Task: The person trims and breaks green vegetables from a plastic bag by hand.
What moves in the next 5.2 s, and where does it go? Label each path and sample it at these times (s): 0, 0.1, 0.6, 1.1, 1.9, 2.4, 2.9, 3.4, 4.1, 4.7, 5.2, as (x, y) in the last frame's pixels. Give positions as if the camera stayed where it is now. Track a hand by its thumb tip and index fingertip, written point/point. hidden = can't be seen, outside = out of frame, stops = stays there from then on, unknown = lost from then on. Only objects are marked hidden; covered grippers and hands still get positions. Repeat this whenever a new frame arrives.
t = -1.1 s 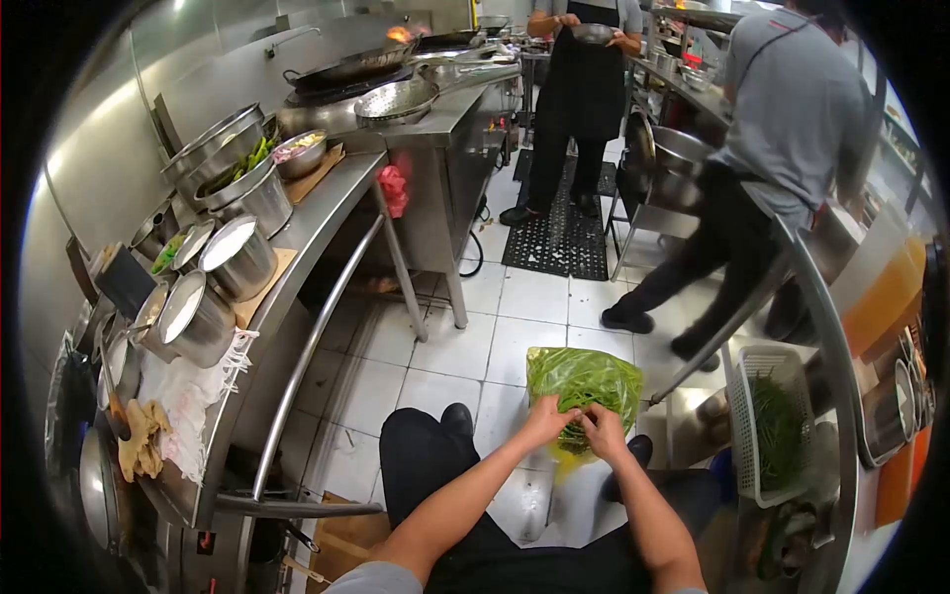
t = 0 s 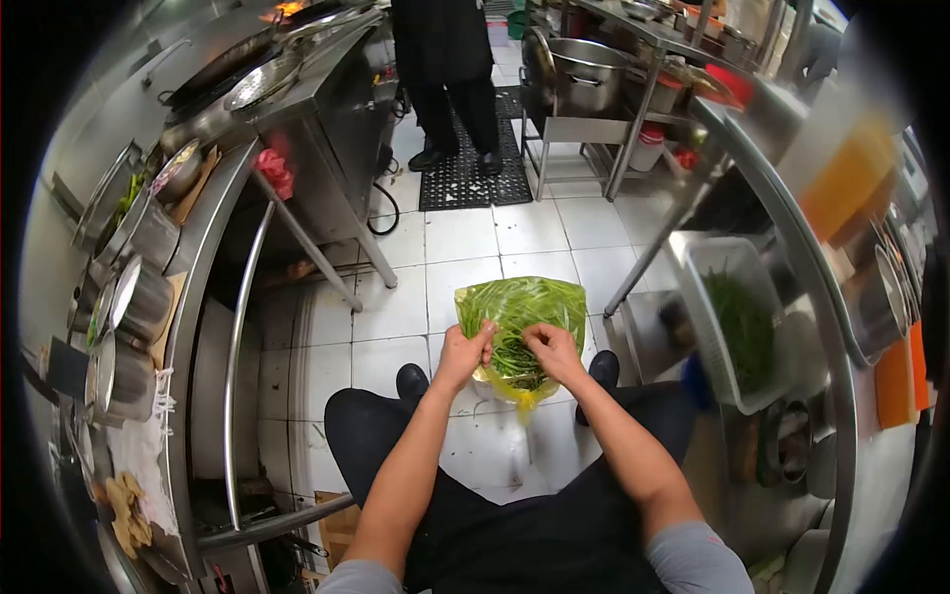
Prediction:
handful of green beans: (472, 325) (482, 332) (503, 344) (474, 332) (493, 337) (471, 327) (496, 346) (499, 355) (529, 401) (523, 393) (495, 343)
left hand: (492, 324)/(494, 332) (499, 332)/(499, 338) (512, 348)/(506, 348) (484, 331)/(486, 338) (509, 337)/(506, 341) (488, 320)/(485, 331) (509, 339)/(509, 350) (515, 360)/(507, 368) (514, 426)/(523, 406) (510, 417)/(515, 409) (512, 341)/(512, 338)
right hand: (528, 338)/(526, 335) (527, 333)/(525, 323) (526, 340)/(528, 338) (538, 370)/(534, 368) (530, 343)/(531, 334) (511, 356)/(509, 358) (522, 340)/(516, 334) (529, 338)/(533, 338) (545, 387)/(548, 387) (541, 376)/(540, 375) (515, 352)/(507, 355)

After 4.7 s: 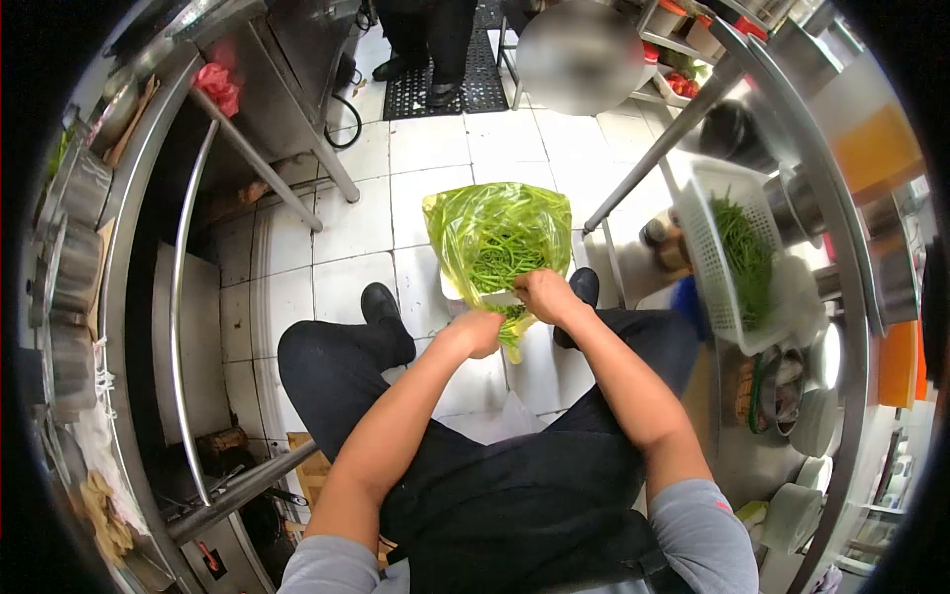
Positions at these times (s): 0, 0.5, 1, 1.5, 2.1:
handful of green beans: (502, 313) (472, 255) (474, 252) (481, 259) (465, 251)
left hand: (488, 340)/(494, 331) (492, 254)/(491, 250) (486, 249)/(475, 244) (498, 268)/(485, 261) (480, 243)/(479, 246)
right hand: (522, 294)/(520, 293) (494, 266)/(485, 270) (505, 255)/(498, 247) (512, 264)/(511, 255) (491, 279)/(488, 284)

